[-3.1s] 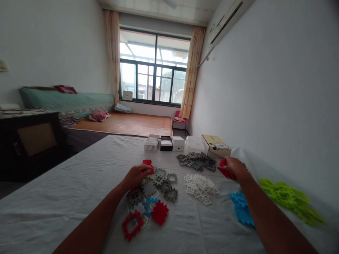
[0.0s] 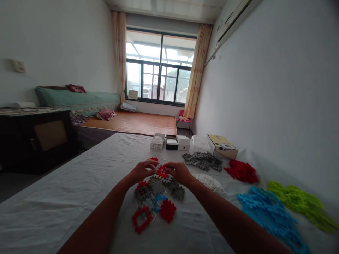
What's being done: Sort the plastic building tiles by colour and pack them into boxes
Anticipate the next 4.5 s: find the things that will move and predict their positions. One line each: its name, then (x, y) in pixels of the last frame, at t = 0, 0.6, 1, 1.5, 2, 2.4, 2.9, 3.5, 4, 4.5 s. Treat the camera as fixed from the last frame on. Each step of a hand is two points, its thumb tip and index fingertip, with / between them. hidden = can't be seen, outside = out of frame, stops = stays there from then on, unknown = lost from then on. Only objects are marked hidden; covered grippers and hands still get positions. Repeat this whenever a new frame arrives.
red tile with cutout: (163, 172) (244, 164) hidden hidden hidden hidden hidden hidden hidden hidden
solid red toothed tile: (167, 211) (167, 211) (167, 211) (187, 189) (249, 172) hidden hidden hidden hidden hidden
solid red square tile: (154, 160) (154, 160) (154, 160) (154, 160) (154, 160) (154, 160) (151, 162) (214, 155) (236, 163) hidden
left hand: (156, 171)/(158, 166) (154, 169)/(156, 169) (152, 170)/(154, 169) (152, 170)/(154, 170) (153, 170)/(154, 170) (151, 169)/(154, 169) (143, 166)/(147, 163) stops
right hand: (167, 168)/(163, 167) (248, 158)/(247, 159) (175, 201)/(172, 190) (188, 187)/(182, 180) (254, 171)/(251, 168) (207, 160)/(204, 157) (150, 164)/(150, 158) (210, 156)/(214, 156) (237, 157)/(238, 157) (151, 190)/(143, 183)

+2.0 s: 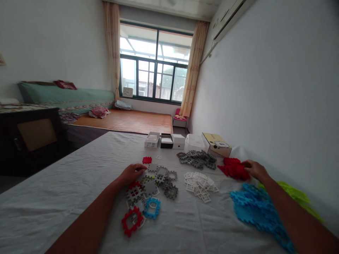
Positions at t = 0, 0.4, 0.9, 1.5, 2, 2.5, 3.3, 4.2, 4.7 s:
solid red square tile: (147, 160) (147, 160) (144, 162) (208, 154) (229, 161) hidden hidden hidden hidden
red toothed tile: (135, 186) (135, 186) (135, 186) (135, 186) (135, 186) (135, 186) (158, 171) (227, 162) hidden
left hand: (145, 171)/(147, 170) (143, 170)/(147, 169) (135, 167)/(140, 163) (138, 167)/(142, 165) stops
right hand: (246, 168)/(243, 165) (200, 159)/(198, 156) (143, 164)/(143, 158) (204, 155)/(208, 155) (230, 155)/(231, 155) (143, 192)/(134, 184) (163, 169)/(162, 168) (226, 157)/(225, 155) (148, 186)/(144, 181)

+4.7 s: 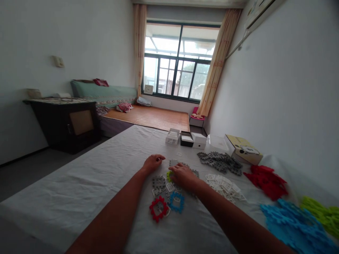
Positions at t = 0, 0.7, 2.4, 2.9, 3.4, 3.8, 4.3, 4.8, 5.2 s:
lime green frame tile: (170, 176) (203, 174) hidden hidden hidden hidden hidden hidden hidden
blue frame tile: (176, 202) (176, 202) (222, 186) hidden hidden hidden hidden hidden hidden
red frame tile: (159, 209) (159, 209) (159, 209) (159, 209) (159, 209) (159, 209) (168, 214) (269, 174) hidden
right hand: (172, 178)/(168, 173) (205, 172)/(205, 171) (226, 185)/(221, 180) unknown

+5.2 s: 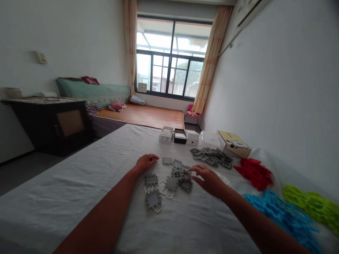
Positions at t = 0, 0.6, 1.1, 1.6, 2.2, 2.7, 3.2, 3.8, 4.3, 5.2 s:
solid grey tile: (172, 183) (177, 164) (195, 152) hidden hidden hidden hidden hidden hidden hidden
grey toothed tile: hidden hidden (185, 175) (183, 173) (207, 151) hidden hidden hidden hidden hidden
grey four-hole tile: (177, 174) (177, 174) (177, 174) (177, 174) (177, 174) (179, 170) (210, 149) hidden hidden hidden
grey perforated tile: hidden hidden hidden hidden hidden hidden (184, 176) (184, 172) (216, 152) hidden
grey tile with opening: hidden hidden hidden hidden (187, 170) (187, 170) (187, 170) (187, 170) (187, 170) (210, 151)
right hand: (195, 176)/(191, 170) (182, 164)/(179, 163) (194, 154)/(193, 151) (178, 174)/(175, 170) (204, 153)/(205, 148) (180, 169)/(177, 168) (213, 149)/(214, 148) (187, 172)/(183, 166) (215, 149)/(216, 145) (210, 149)/(209, 150)

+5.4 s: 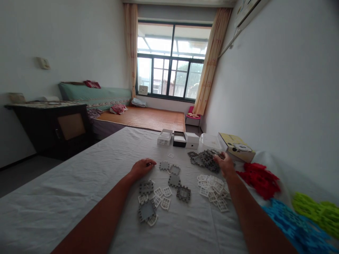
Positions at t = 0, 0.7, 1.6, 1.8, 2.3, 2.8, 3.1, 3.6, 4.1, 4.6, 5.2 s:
dark grey frame tile: (184, 194) (184, 194) (183, 192) (183, 190) (216, 156) hidden hidden hidden hidden hidden hidden
grey frame tile: (175, 170) (175, 170) (175, 170) (175, 170) (175, 170) (175, 170) (175, 170) (183, 164) hidden hidden hidden
left hand: (153, 165)/(156, 165) (153, 165)/(156, 165) (152, 166)/(155, 165) (152, 165)/(155, 165) (153, 165)/(155, 165) (153, 166)/(156, 165) (154, 166)/(159, 165) (161, 173)/(165, 168) (158, 170)/(162, 168) (156, 169)/(161, 167) (162, 173)/(166, 165)
right hand: (216, 153)/(219, 150) (176, 182)/(175, 180) (186, 197)/(180, 182) (185, 200)/(180, 185) (215, 153)/(215, 152) unknown

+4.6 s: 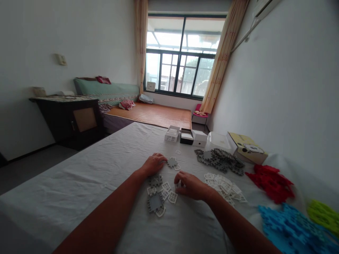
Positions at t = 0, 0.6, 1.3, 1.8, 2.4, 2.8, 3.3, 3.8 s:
solid grey square tile: (172, 162) (172, 164) (186, 164) hidden hidden hidden hidden hidden
grey four-hole tile: (155, 181) (155, 181) (155, 181) (155, 181) (161, 170) stops
left hand: (164, 163)/(168, 162) (170, 168)/(173, 160) (173, 171)/(179, 164) (164, 160)/(169, 159) (166, 158)/(169, 159) (166, 159)/(169, 157) (167, 160)/(170, 160) (167, 160)/(170, 160)
right hand: (178, 192)/(176, 186) (185, 172)/(182, 171) (189, 163)/(189, 162) (184, 171)/(180, 167) (177, 166)/(172, 163) (171, 160)/(171, 156) (182, 173)/(177, 168) (185, 174)/(183, 170)

